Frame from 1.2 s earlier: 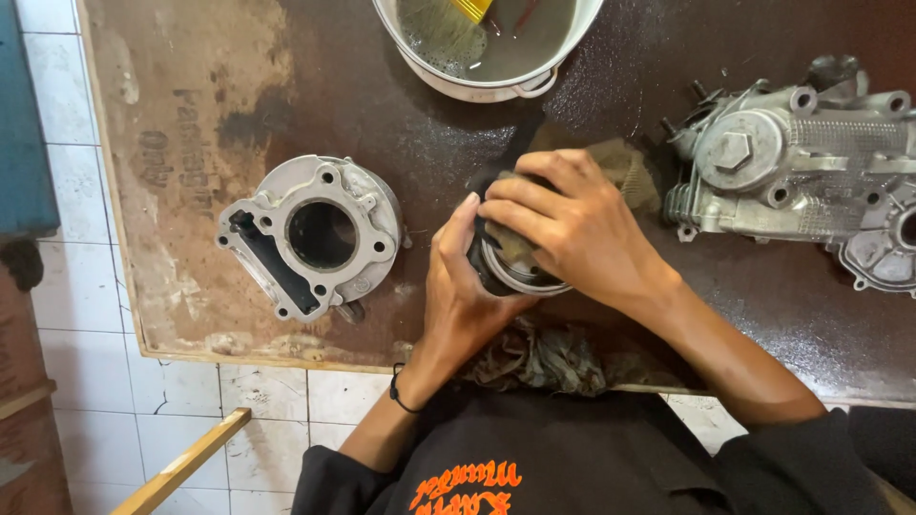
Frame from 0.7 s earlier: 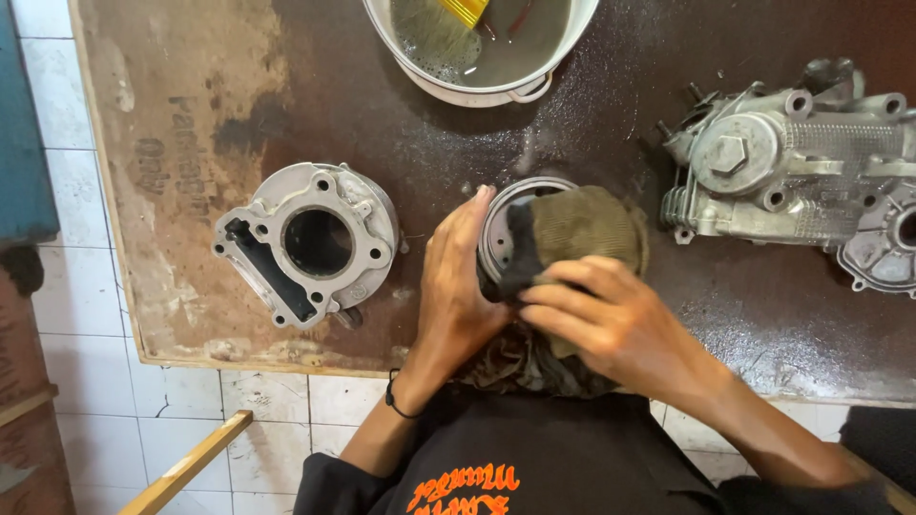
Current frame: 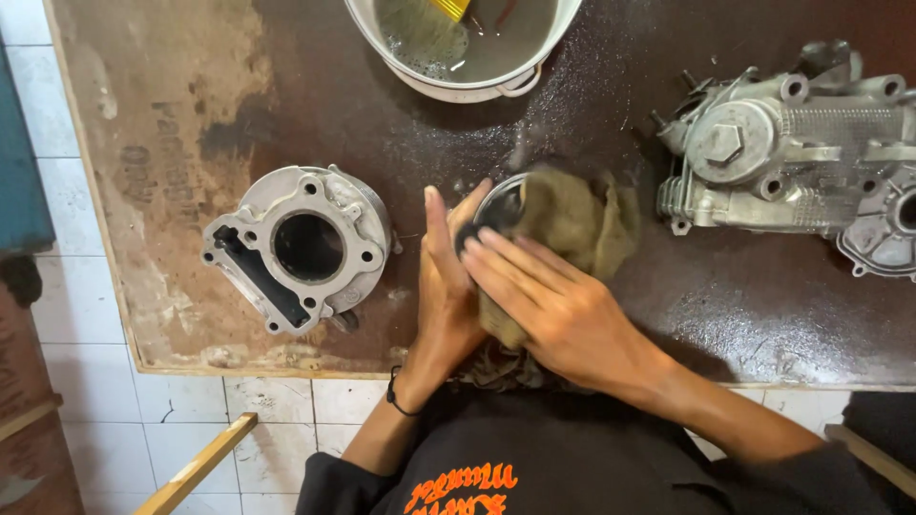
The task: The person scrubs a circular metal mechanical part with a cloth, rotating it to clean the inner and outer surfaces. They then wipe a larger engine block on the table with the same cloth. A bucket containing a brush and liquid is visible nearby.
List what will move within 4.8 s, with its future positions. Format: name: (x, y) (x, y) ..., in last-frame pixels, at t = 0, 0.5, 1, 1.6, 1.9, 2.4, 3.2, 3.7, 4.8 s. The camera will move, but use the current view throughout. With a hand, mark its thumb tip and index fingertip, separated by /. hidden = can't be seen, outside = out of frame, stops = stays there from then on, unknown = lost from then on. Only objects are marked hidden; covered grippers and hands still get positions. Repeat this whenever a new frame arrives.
olive and black cloth: (561, 236) (792, 327) (862, 183) (904, 181) outside (767, 239) (829, 193) (688, 286) (577, 259)
round metal flywheel rotor: (527, 232) (553, 242) (553, 242) (553, 242) (553, 242) (553, 242) (553, 242) (548, 238) (534, 227)
left hand: (505, 252)/(428, 207) (549, 291)/(551, 229) (618, 289)/(645, 180) (679, 286)/(725, 155) (688, 293)/(743, 161) (625, 253)/(705, 150) (637, 264)/(662, 147) (574, 281)/(498, 180) (461, 365)/(428, 339)
right hand: (519, 298)/(481, 246) (724, 317)/(712, 285) (802, 176)/(875, 150) outside (876, 227)/(898, 187) (676, 257)/(692, 232) (773, 241)/(801, 207) (664, 274)/(694, 243) (684, 389)/(677, 335)

